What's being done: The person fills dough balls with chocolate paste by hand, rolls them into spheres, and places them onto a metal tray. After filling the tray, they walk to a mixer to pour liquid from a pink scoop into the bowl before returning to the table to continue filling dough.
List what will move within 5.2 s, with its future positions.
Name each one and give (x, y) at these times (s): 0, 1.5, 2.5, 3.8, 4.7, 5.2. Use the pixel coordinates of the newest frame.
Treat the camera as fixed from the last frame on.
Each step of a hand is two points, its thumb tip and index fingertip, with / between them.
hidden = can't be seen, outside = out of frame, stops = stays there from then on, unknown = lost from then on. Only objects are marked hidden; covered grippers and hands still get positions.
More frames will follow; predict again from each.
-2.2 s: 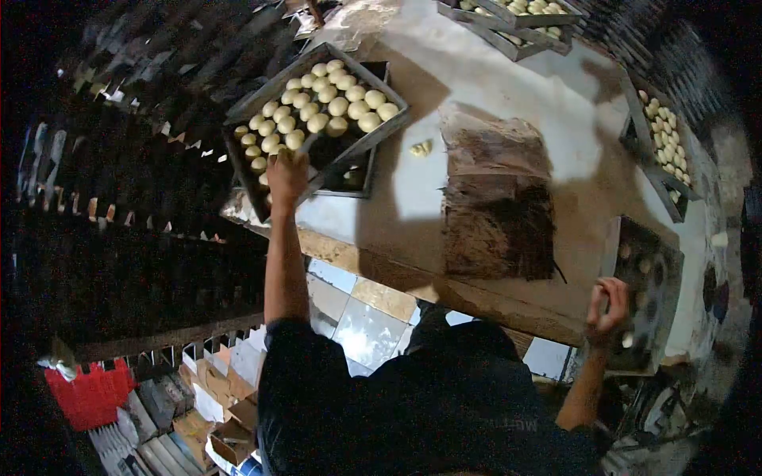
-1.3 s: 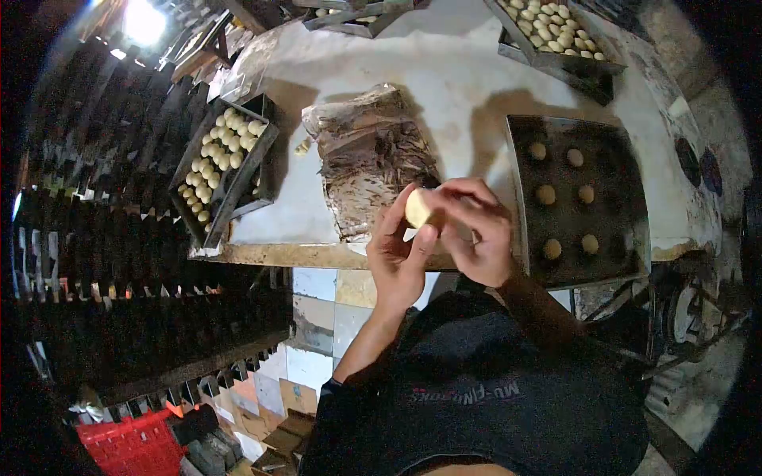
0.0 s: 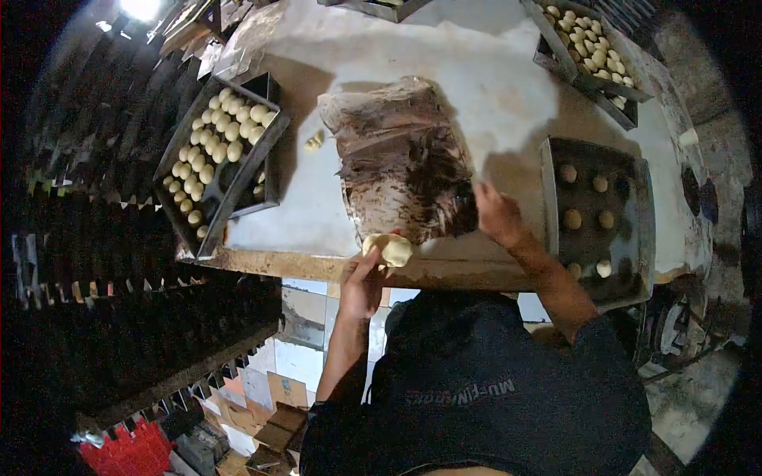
pale dough ball: (388, 249) (396, 224) (349, 382) (598, 268) (618, 242) (627, 229)
pale dough ball: (202, 232) (202, 232) (202, 232) hidden hidden (258, 194)
dark-handled spoon: (472, 190) (492, 213) stops
left hand: (371, 249)/(387, 240) (375, 231)/(391, 213) (369, 414)/(336, 409) (620, 292)/(616, 276) (206, 226)/(193, 222) (266, 207)/(246, 197)
right hand: (482, 203)/(477, 188) (429, 231)/(426, 221) (351, 447)/(344, 435) (634, 266)/(633, 255) (599, 217)/(601, 206) (523, 233)/(517, 208)

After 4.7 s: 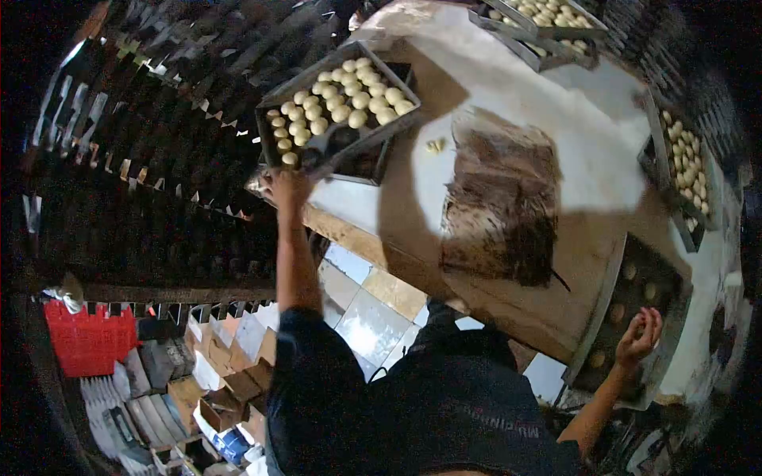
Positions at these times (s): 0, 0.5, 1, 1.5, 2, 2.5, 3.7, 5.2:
pale dough ball: hidden (387, 170) (580, 322) (442, 332) (452, 305) (465, 248) (507, 242) (500, 383)
dark-handled spoon: (558, 278) (558, 278) (558, 278) (558, 278) (552, 272) (533, 206) (557, 258) (559, 273)
left hand: (303, 172)/(291, 163) (394, 185)/(381, 167) (591, 331)/(594, 309) (432, 340)/(447, 334) (438, 302)/(455, 302) (460, 240)/(469, 232) (499, 235)/(512, 231) (520, 430)/(531, 396)
right hand: (643, 316)/(648, 309) (591, 304)/(591, 282) (604, 347)/(612, 326) (456, 322)/(460, 311) (547, 275)/(565, 264) (541, 220)/(536, 204) (559, 267)/(559, 249) (526, 420)/(543, 409)

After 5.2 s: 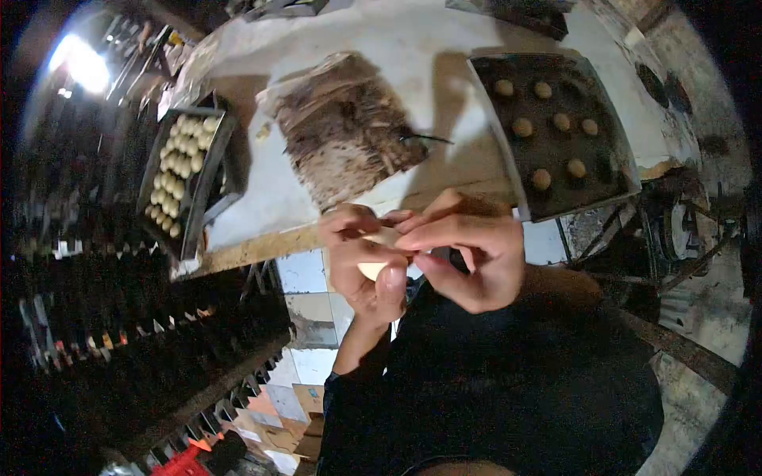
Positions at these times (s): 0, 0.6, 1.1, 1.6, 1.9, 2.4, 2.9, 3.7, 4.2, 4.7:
pale dough ball: (380, 255) (526, 143) (548, 117) (565, 97) (573, 88) stops
pale dough ball: (174, 231) (174, 231) (174, 231) (174, 231) (199, 206) (322, 115) (422, 121) (332, 269) (292, 194) (318, 139)
dark-handled spoon: (430, 138) (430, 138) (430, 138) (430, 138) (430, 138) (430, 138) (430, 138) (430, 138) (381, 94) (365, 108)
left hand: (395, 278)/(380, 233) (553, 128)/(545, 130) (539, 133)/(527, 116) (315, 206)/(302, 199) (173, 234)/(167, 237) (332, 134)/(300, 91) (444, 137)/(401, 108) (315, 269)/(336, 255) (282, 200)/(296, 186) (313, 146)/(316, 140)
right hand: (417, 266)/(407, 236) (591, 113)/(585, 95) (576, 85)/(574, 75) (550, 69)/(555, 56) (464, 71)/(465, 64) (371, 124)/(361, 119) (434, 113)/(423, 94) (425, 143)/(420, 127) (386, 103)/(376, 95) (375, 102)/(365, 101)

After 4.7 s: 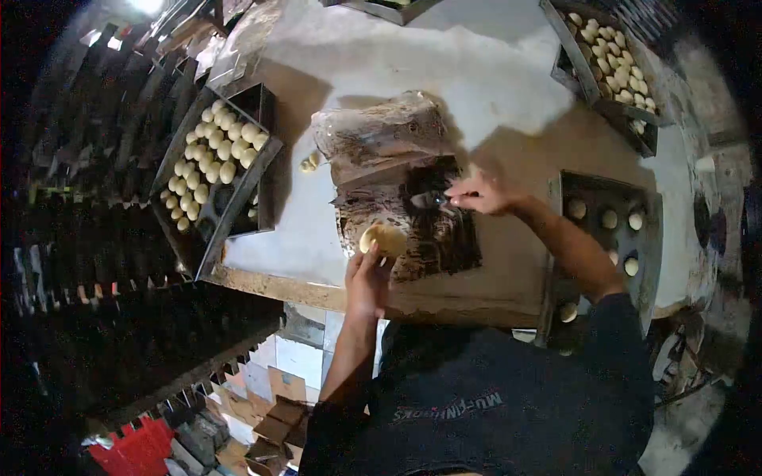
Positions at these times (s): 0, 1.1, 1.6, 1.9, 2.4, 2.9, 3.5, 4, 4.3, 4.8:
pale dough ball: (382, 240) (292, 435) (321, 467) outside (615, 388) (620, 336) (629, 274) (629, 274) (629, 274) hidden
dark-handled spoon: (438, 198) (490, 256) (490, 256) (490, 256) (490, 256) (490, 256) (490, 256) (490, 256) (490, 256) hidden
dark metal baking tray: (602, 258) (602, 258) (602, 258) (602, 258) (602, 258) (602, 258) (627, 281) (600, 227) (598, 217) (598, 217)
left hand: (374, 245)/(377, 230) (307, 447)/(278, 402) (347, 465)/(316, 461) outside/(433, 473) (639, 395)/(644, 368) (614, 342)/(617, 326) (535, 285)/(534, 281) (430, 358)/(422, 358) (398, 404)/(391, 403) (362, 451)/(362, 446)
right hand: (454, 204)/(443, 195) (309, 437)/(304, 437) outside/(325, 475) outside (630, 392)/(631, 384) (634, 339)/(637, 330) (647, 337)/(669, 334) (599, 319)/(607, 309) (600, 287)/(603, 287) (371, 422)/(358, 413)

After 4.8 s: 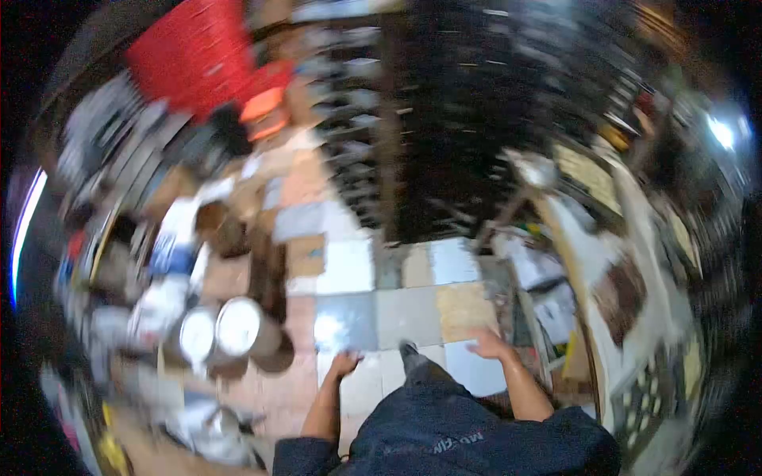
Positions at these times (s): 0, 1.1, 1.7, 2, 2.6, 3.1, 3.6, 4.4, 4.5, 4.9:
left hand: (361, 356)/(353, 354) (226, 432)/(235, 437) (145, 384)/(149, 388) (123, 376)/(126, 379) (117, 380)/(121, 386) (112, 370)/(115, 369) (109, 361)/(111, 360) (97, 356)/(102, 358) stops
right hand: (473, 348)/(473, 333) (176, 347)/(176, 341) (152, 319)/(155, 320) (89, 332)/(92, 331) (67, 349)/(67, 350) unknown

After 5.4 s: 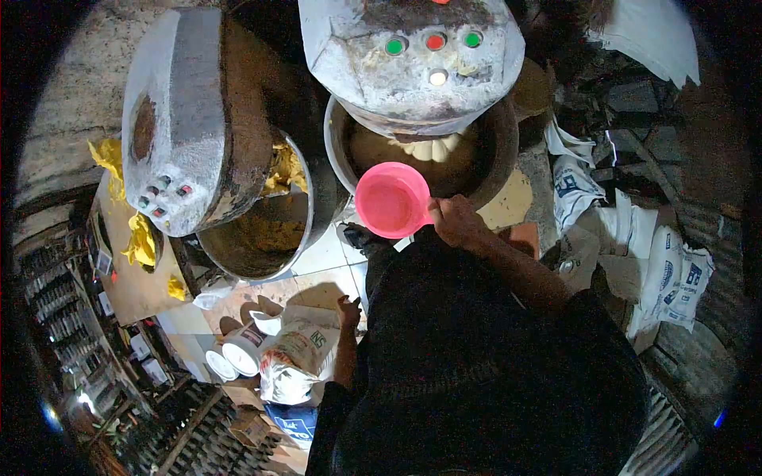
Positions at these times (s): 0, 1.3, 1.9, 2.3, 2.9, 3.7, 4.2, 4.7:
pink plastic scoop: (393, 200) (389, 201) (391, 200) (389, 203) (388, 205) (339, 181) (148, 144) (118, 139)
left hand: (357, 298)/(346, 294) (352, 300)/(343, 295) (351, 298)/(348, 295) (351, 299)/(346, 296) (353, 299)/(350, 296) (340, 312)/(337, 308) (348, 349)/(345, 349) (345, 385)/(348, 382)
right hand: (434, 219)/(432, 203) (428, 215)/(424, 204) (426, 211)/(428, 208) (430, 218)/(427, 202) (426, 216)/(424, 206) (372, 173)/(388, 170) (143, 127)/(173, 129) (113, 128)/(123, 136)

